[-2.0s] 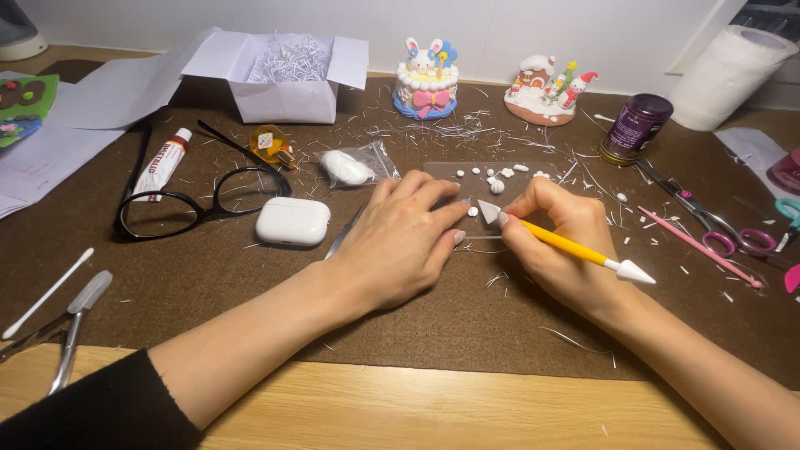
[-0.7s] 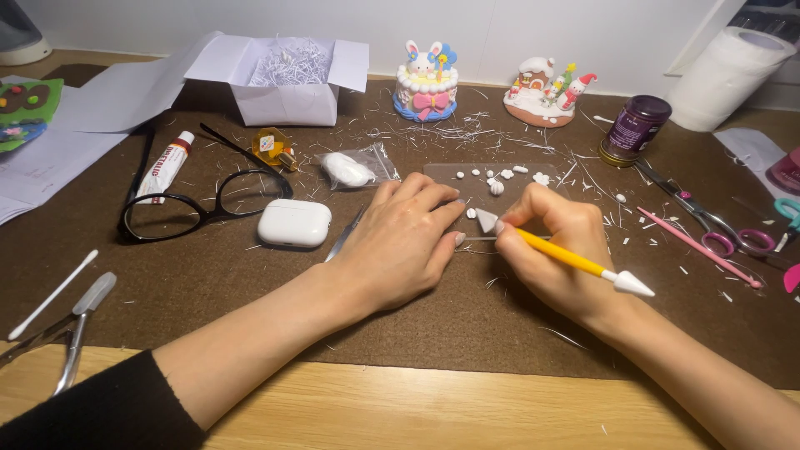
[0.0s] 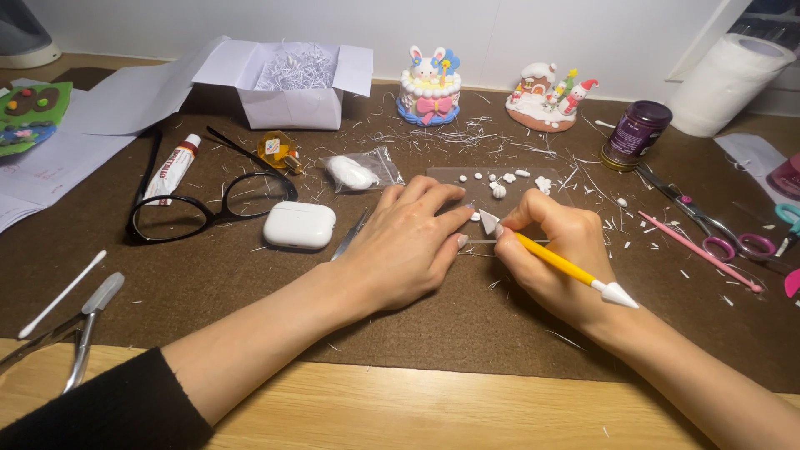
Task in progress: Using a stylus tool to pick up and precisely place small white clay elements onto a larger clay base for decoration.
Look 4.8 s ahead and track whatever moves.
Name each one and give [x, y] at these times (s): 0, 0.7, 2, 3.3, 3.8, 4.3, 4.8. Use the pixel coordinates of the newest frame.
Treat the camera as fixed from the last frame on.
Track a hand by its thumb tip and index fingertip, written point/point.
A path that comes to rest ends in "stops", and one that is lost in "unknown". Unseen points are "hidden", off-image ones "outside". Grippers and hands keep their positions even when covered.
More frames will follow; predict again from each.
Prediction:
yellow double-ended sculpting tool: [558, 260] [555, 262] [573, 252] [574, 247] [564, 257] [560, 262] [572, 251]

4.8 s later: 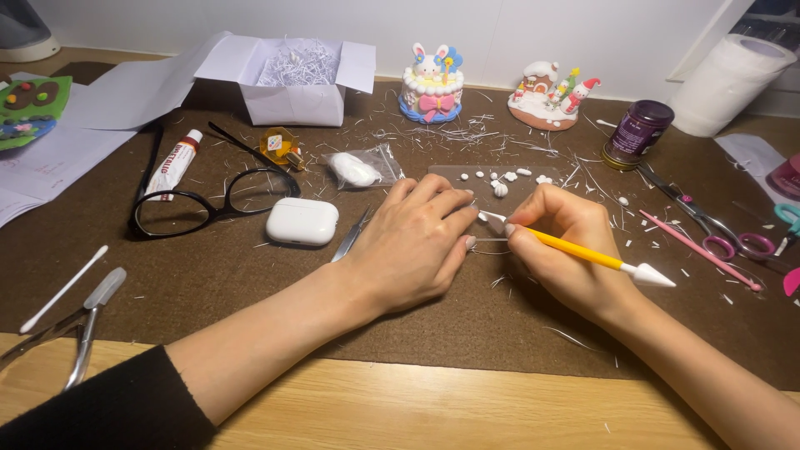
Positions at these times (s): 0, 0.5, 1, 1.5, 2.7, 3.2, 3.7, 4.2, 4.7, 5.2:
yellow double-ended sculpting tool: [574, 249] [586, 243] [582, 240] [568, 247] [586, 237] [583, 234] [618, 177] [616, 182] [567, 168] [571, 167]
small white clay piece: [482, 216] [485, 218] [485, 218] [485, 218] [485, 218] [485, 218] [485, 218] [496, 201] [507, 185] [509, 185]
left hand: [466, 239]/[473, 216] [466, 238]/[472, 222] [468, 237]/[477, 208] [470, 240]/[478, 214] [472, 243]/[480, 220] [470, 238]/[478, 212] [487, 235]/[483, 215] [500, 237]/[503, 231] [498, 188]/[502, 182] [502, 178]/[506, 191]
right hand: [513, 232]/[514, 229] [522, 236]/[519, 231] [523, 227]/[518, 224] [517, 228]/[516, 225] [525, 229]/[522, 224] [528, 203]/[517, 188] [554, 182]/[542, 187] [548, 196]/[551, 194] [526, 187]/[519, 190] [512, 187]/[502, 170]

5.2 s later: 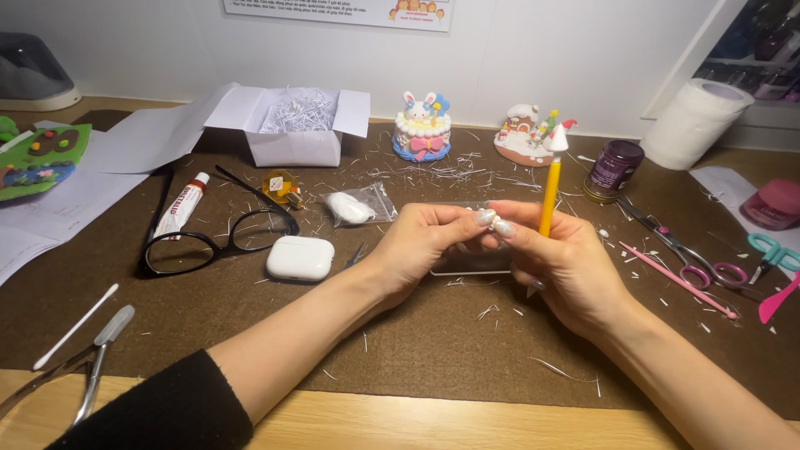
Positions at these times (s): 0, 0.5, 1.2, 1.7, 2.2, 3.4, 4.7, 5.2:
yellow double-ended sculpting tool: [549, 206] [554, 218] [554, 233] [553, 239] [545, 245] [551, 220] [589, 197] [554, 287]
left hand: [488, 216]/[493, 227] [485, 215]/[490, 234] [490, 225]/[497, 233] [485, 228]/[492, 239] [489, 233]/[497, 239] [486, 212]/[478, 237] [478, 223]/[475, 229] [461, 249]/[478, 211]
right hand: [495, 225]/[486, 208] [486, 235]/[486, 211] [493, 238]/[494, 214] [498, 241]/[499, 220] [499, 242]/[494, 225] [496, 238]/[499, 203] [565, 185]/[523, 210] [522, 251]/[494, 232]

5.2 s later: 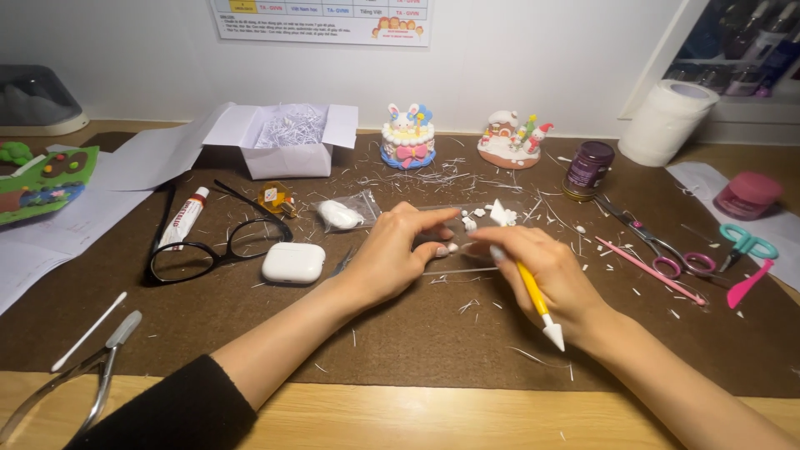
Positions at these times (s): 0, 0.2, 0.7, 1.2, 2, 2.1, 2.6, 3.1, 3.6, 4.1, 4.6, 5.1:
yellow double-ended sculpting tool: [529, 281] [505, 287] [494, 289] [494, 294] [498, 290] [487, 283] [505, 263] [521, 253] stops
left hand: [445, 249]/[459, 212] [442, 252]/[454, 211] [440, 254]/[453, 214] [439, 253]/[452, 216] [438, 251]/[450, 219] [438, 251]/[452, 221] [439, 252]/[451, 235] [443, 256]/[454, 240] [446, 260]/[460, 249] stops
right hand: [498, 249]/[472, 232] [482, 265]/[460, 242] [471, 275]/[458, 257] [470, 278]/[458, 259] [472, 276]/[465, 261] [469, 276]/[460, 262] [481, 252]/[463, 226] [499, 238]/[481, 212] stops

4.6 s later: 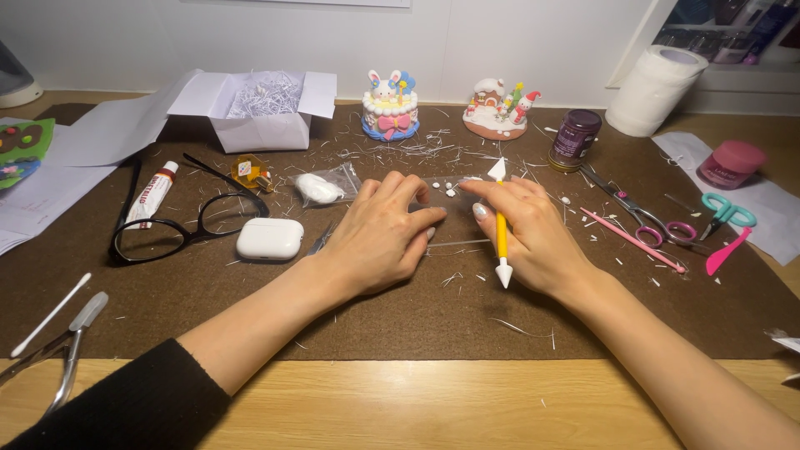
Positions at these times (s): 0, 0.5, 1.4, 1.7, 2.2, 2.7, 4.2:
left hand: [429, 232]/[440, 221] [429, 233]/[439, 220] [451, 245]/[439, 225] [437, 233]/[443, 218] [431, 233]/[435, 214] [436, 235]/[434, 219] [421, 243]/[428, 224]
right hand: [479, 208]/[461, 184] [479, 208]/[461, 184] [474, 212]/[455, 190] [479, 208]/[459, 187] [479, 209]/[460, 188] [477, 212]/[458, 190] [465, 224]/[459, 223]

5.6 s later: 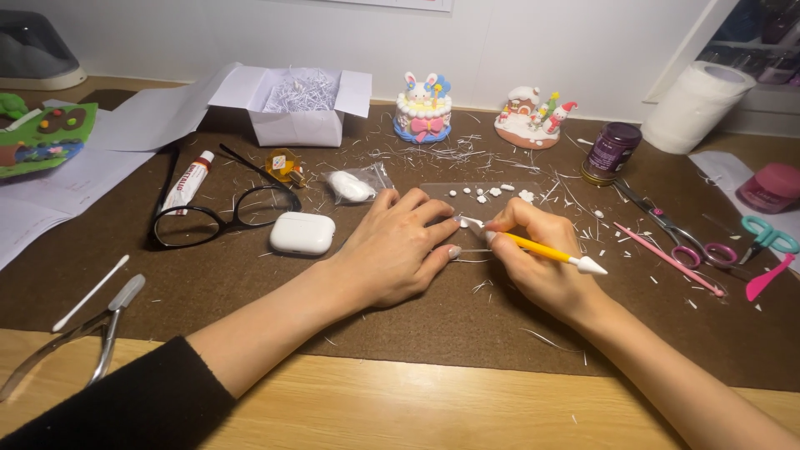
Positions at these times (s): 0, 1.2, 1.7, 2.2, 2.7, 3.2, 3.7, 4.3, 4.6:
yellow double-ended sculpting tool: [534, 246] [536, 246] [534, 243] [530, 249] [538, 239] [542, 250] [532, 250] [524, 254] [523, 259]

